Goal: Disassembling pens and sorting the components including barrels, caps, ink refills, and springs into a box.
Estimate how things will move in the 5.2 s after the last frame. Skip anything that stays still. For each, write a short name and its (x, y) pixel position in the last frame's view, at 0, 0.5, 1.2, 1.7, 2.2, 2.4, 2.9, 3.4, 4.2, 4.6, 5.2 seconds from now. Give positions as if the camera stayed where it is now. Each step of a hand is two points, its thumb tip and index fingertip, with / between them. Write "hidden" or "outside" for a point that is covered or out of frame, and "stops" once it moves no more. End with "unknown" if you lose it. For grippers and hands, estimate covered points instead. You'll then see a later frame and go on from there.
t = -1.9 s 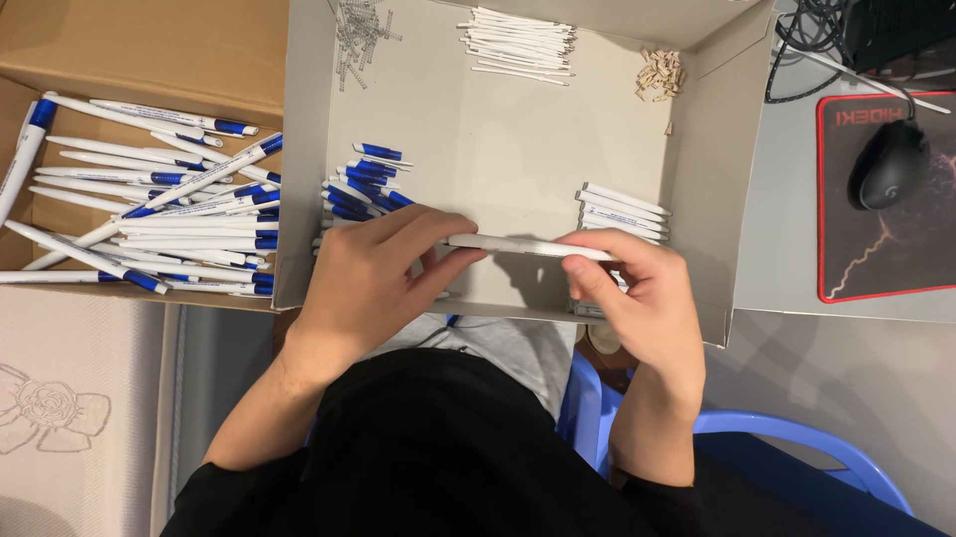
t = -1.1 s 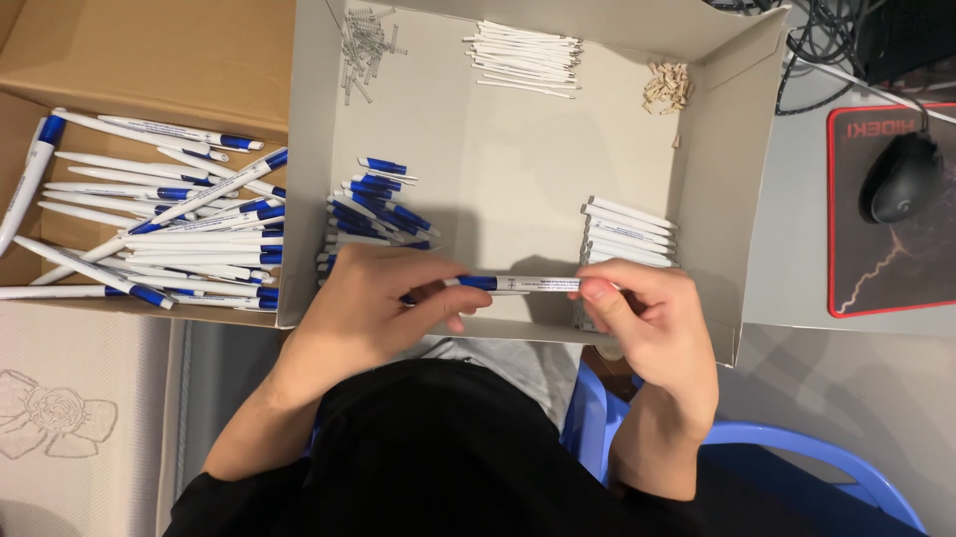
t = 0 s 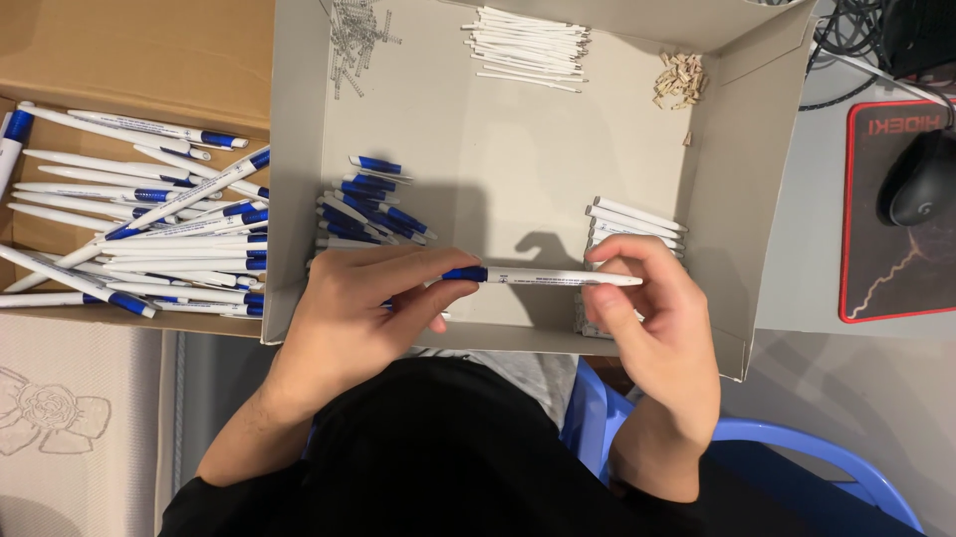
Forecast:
white pen barrel: (562, 277) (557, 274) (558, 281) (558, 282) (558, 284) (557, 285) (568, 275) (576, 269) (549, 289) (547, 290) (625, 285)
blue pen cap with white clip: (465, 273) (463, 272) (466, 275) (467, 275) (469, 276) (470, 278) (469, 275) (454, 254) (418, 283) (420, 288) (391, 278)
small beige pen plunger: hidden hidden hidden hidden hidden hidden hidden (505, 261) (477, 293) (480, 298) hidden
left hand: (468, 284)/(472, 275) (465, 286)/(470, 273) (465, 286)/(472, 277) (465, 287)/(472, 278) (466, 288)/(473, 280) (468, 290)/(475, 281) (467, 289)/(471, 277) (450, 275)/(447, 245) (475, 304)/(458, 300) (473, 310)/(442, 306) (452, 288)/(397, 305)
right hand: (599, 281)/(593, 266) (591, 283)/(594, 276) (581, 294)/(587, 272) (580, 293)/(587, 283) (578, 292)/(576, 287) (577, 293)/(558, 266) (583, 284)/(581, 277) (591, 279)/(594, 271) (568, 296)/(565, 279) (566, 295)/(563, 281) (636, 292)/(640, 281)

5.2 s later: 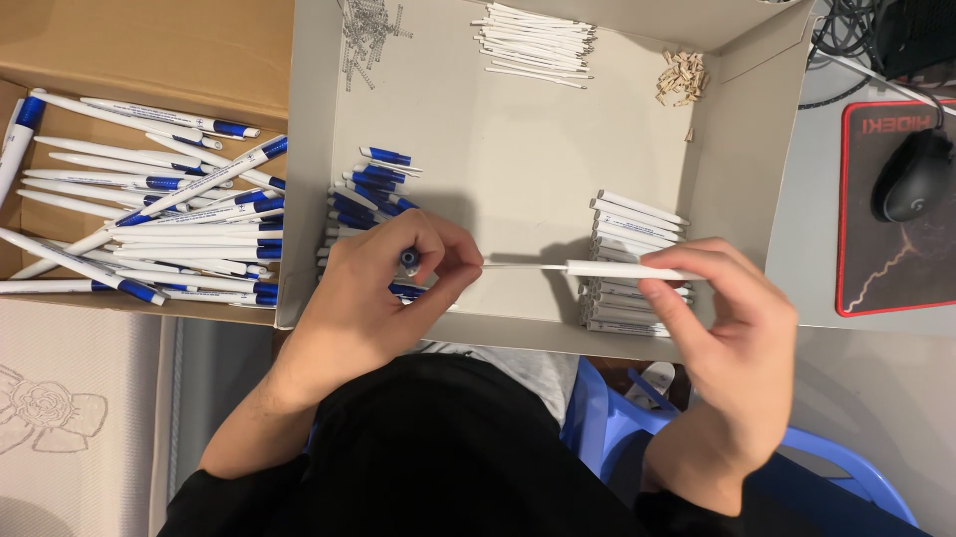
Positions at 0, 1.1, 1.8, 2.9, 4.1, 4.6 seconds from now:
white pen barrel: (633, 272) (734, 279) (658, 260) hidden hidden hidden
blue pen cap with white clip: (408, 260) (384, 248) (342, 227) (398, 300) (445, 357) (402, 322)
thin white ink refill: (530, 267) (536, 262) (531, 234) (561, 294) (526, 273) hidden
small metal spring: hidden (590, 270) (586, 239) (617, 308) hidden (476, 276)
left hand: (467, 271)/(415, 285) (448, 257)/(396, 277) (430, 238)/(361, 263) (468, 281)/(408, 314) (503, 322)/(468, 326) (443, 272)/(404, 323)
right hand: (644, 278)/(648, 267) (738, 287)/(755, 269) (677, 264)/(678, 259) (666, 314)/(617, 304) (540, 312)/(542, 295) (560, 207)/(560, 199)

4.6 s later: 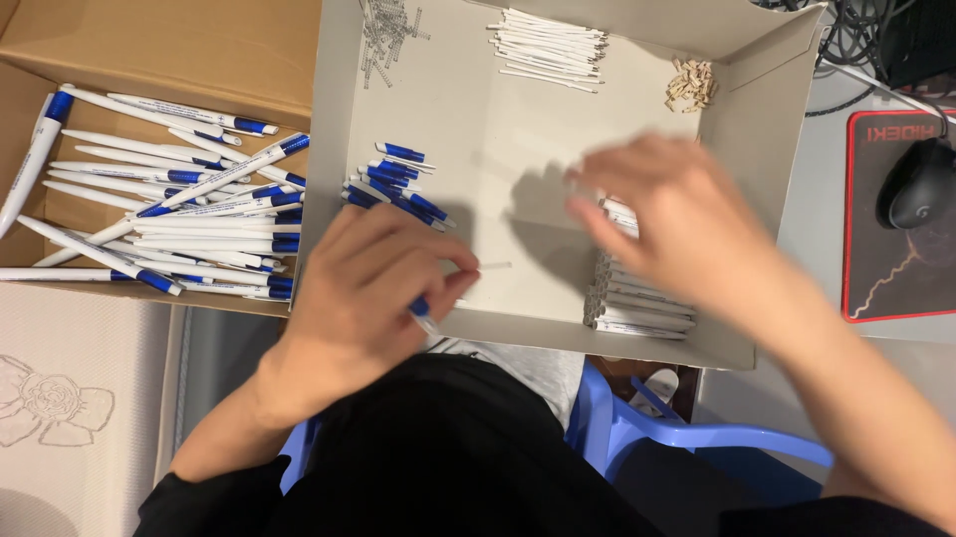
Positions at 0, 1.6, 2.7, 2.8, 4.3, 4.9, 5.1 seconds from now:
blue pen cap with white clip: (420, 309) hidden (561, 277) (563, 277) hidden hidden hidden
left hand: (460, 261)/(422, 309) (411, 37)/(397, 25) (556, 288)/(586, 263) (553, 286)/(588, 262) (365, 227)/(324, 274) (366, 239)/(325, 259) (255, 154)/(235, 159)
right hand: (573, 202)/(574, 195) (601, 242)/(591, 217) (570, 282)/(527, 300) (570, 283)/(524, 299) (646, 187)/(639, 186) (736, 119)/(718, 103) (715, 92)/(723, 104)

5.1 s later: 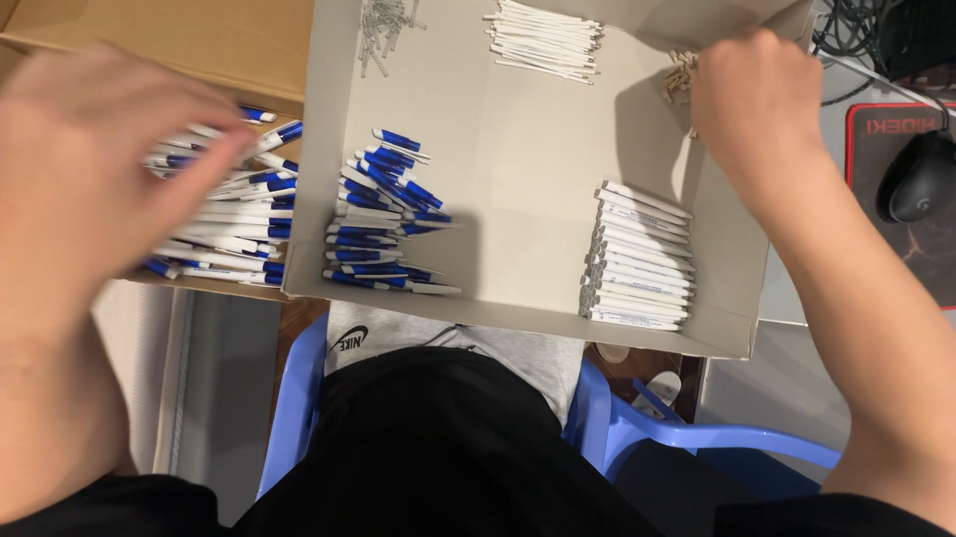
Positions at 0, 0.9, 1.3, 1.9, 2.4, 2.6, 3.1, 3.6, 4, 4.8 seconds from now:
white pen barrel: hidden (209, 149) (265, 247) (583, 246) (573, 238) (565, 243) (563, 247) (564, 254) (561, 261) (563, 262)
blue pen cap with white clip: (290, 131) (286, 125) (163, 301) (498, 233) (489, 224) (487, 225) (488, 233) (490, 246) (490, 258) (488, 259)
left hand: (261, 131)/(242, 136) (199, 151)/(196, 137) (313, 244)/(259, 195) (510, 247)/(511, 227) (492, 242)/(501, 211) (495, 241)/(503, 208) (490, 235)/(496, 219) (498, 243)/(501, 232) (496, 261)/(488, 259) (495, 265)/(495, 255)
right hand: (717, 82)/(726, 94) (647, 287)/(640, 277) (624, 291)/(617, 275) (597, 253)/(592, 241) (602, 246)/(596, 245) (616, 242)/(606, 286) (615, 241)/(612, 302) (618, 247)/(608, 298) stops

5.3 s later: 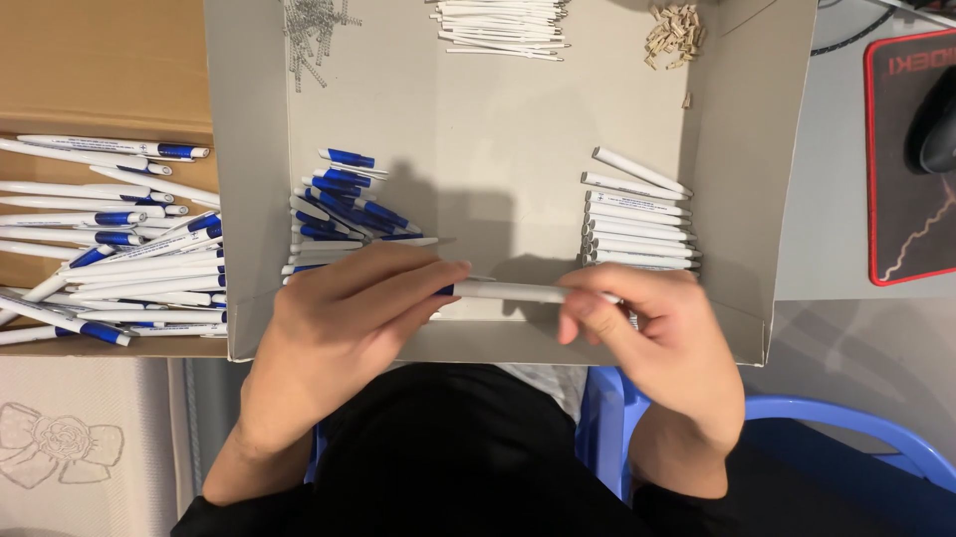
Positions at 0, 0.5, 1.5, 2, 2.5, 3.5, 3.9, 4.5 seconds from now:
white pen barrel: (521, 292) (519, 305) (549, 277) (549, 278) (553, 285) stops
blue pen cap with white clip: (445, 289) (439, 307) (458, 271) (457, 278) (458, 284) stops
left hand: (447, 299)/(458, 273) (455, 321)/(452, 293) (457, 289)/(463, 259) (453, 294)/(457, 267) stops
right hand: (575, 291)/(555, 319) (562, 310)/(549, 303) (592, 280)/(585, 288) (589, 282)/(580, 271) (591, 287)/(591, 289) (594, 283)/(595, 298) (605, 273)/(602, 319) (598, 278)/(593, 317)

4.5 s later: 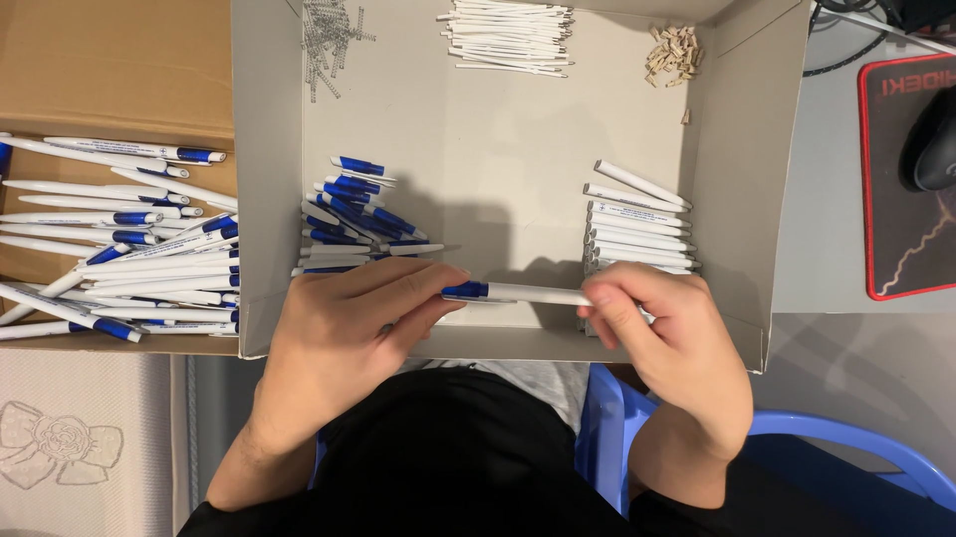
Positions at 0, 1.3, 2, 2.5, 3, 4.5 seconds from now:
white pen barrel: (553, 295) (555, 294) (570, 281) (584, 272) (578, 270) (571, 282)
blue pen cap with white clip: (466, 289) (475, 294) (471, 282) (453, 279) (437, 291) hidden
left hand: (457, 298)/(460, 277) (467, 299)/(467, 283) (457, 296)/(461, 269) (438, 285)/(448, 260) (420, 303)/(436, 281) (341, 289)/(336, 307)
right hand: (598, 284)/(593, 322) (584, 292)/(573, 296) (583, 288)/(585, 280) (593, 283)/(599, 276) (591, 286)/(596, 276) (584, 295)/(586, 283)

